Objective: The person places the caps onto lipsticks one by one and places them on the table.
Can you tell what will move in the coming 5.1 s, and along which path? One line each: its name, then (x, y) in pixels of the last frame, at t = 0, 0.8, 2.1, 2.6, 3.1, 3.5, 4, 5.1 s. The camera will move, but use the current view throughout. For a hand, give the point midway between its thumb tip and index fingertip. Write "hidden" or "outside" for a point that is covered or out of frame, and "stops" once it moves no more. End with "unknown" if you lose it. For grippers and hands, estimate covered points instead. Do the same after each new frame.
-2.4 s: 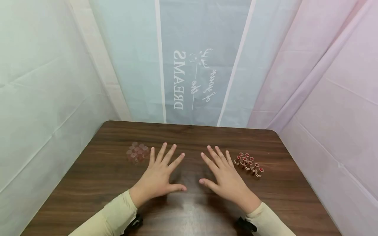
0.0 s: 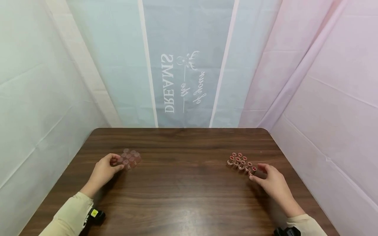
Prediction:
gold lipstick tube: (253, 171) (253, 171) (227, 147) (204, 150) (187, 156) (175, 162) (172, 165) (172, 168)
clear pink lipstick cap: (120, 161) (112, 151) (140, 150) (152, 152) (159, 148) (164, 147) (168, 151) (171, 160)
left hand: (122, 164) (115, 153) (145, 153) (155, 155) (163, 151) (169, 150) (173, 155) (175, 164)
right hand: (258, 172) (255, 177) (229, 154) (205, 157) (189, 164) (178, 169) (174, 171) (173, 172)

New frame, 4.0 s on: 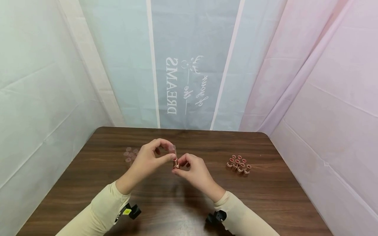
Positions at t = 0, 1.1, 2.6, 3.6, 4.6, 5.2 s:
gold lipstick tube: (175, 163) (175, 166) (172, 165) (172, 146) (168, 144) (168, 145)
clear pink lipstick cap: (172, 150) (175, 158) (172, 158) (173, 140) (168, 139) (168, 141)
left hand: (176, 154) (178, 163) (175, 164) (167, 160) (164, 171) (165, 173)
right hand: (176, 170) (175, 171) (173, 170) (172, 151) (169, 149) (169, 150)

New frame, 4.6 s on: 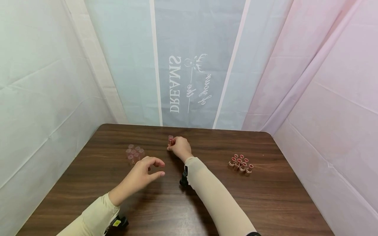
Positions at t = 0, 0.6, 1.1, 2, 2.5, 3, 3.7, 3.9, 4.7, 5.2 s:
clear pink lipstick cap: (131, 158) (131, 158) (131, 158) (131, 158) (131, 158) (131, 158) (130, 158) (130, 158) (132, 155) (145, 156)
left hand: (166, 171) (167, 173) (165, 175) (160, 176) (150, 172) (132, 158) (133, 162) (134, 162) (135, 159) (149, 162)
right hand: (171, 148) (171, 149) (172, 144) (192, 151) (206, 163) (215, 168) (235, 166) (242, 165) (253, 169) (252, 175)

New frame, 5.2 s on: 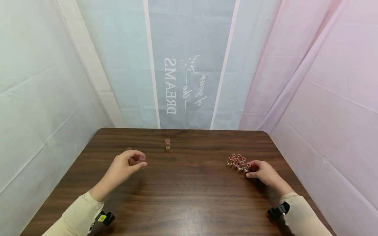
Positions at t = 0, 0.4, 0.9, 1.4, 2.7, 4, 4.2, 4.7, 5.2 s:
gold lipstick tube: (247, 167) (247, 168) (251, 164) (237, 142) (182, 154) (181, 162) stops
clear pink lipstick cap: (142, 157) (149, 160) (152, 162) (156, 160) (167, 156) (180, 154) stops
left hand: (147, 163) (154, 166) (157, 168) (162, 166) (172, 160) (184, 159) (184, 159) (183, 161) (182, 162)
right hand: (250, 173) (250, 174) (255, 170) (240, 149) (185, 162) (181, 166) stops

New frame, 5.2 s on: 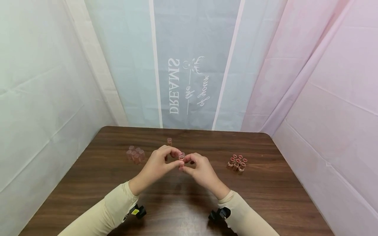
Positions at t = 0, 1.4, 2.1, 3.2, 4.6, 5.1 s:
gold lipstick tube: (182, 163) (187, 144) (179, 141) (178, 145) stops
clear pink lipstick cap: (182, 156) (188, 139) (180, 136) (179, 139) stops
left hand: (184, 162) (163, 149) (150, 142) (126, 151) (131, 158) (129, 155)
right hand: (182, 168) (186, 150) (180, 145) (180, 148) (201, 147) (210, 148)

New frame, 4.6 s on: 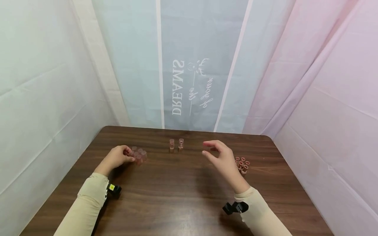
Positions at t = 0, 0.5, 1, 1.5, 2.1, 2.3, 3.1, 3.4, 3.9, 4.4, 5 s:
gold lipstick tube: (247, 164) (247, 164) (247, 164) (247, 164) (247, 164) (247, 164) (257, 142) (244, 138) (201, 159) (190, 168) (187, 172)
clear pink lipstick cap: (131, 153) (130, 152) (129, 145) (142, 145) (150, 149) (152, 150) (156, 151) (161, 154) (169, 158) (174, 161) (185, 160)
left hand: (133, 158) (132, 156) (129, 147) (143, 148) (152, 153) (153, 153) (159, 154) (163, 156) (171, 162) (176, 165) (186, 165)
right hand: (205, 149) (215, 150) (249, 144) (251, 162) (248, 170) (248, 170) (258, 148) (243, 143) (201, 165) (190, 174) (187, 178)

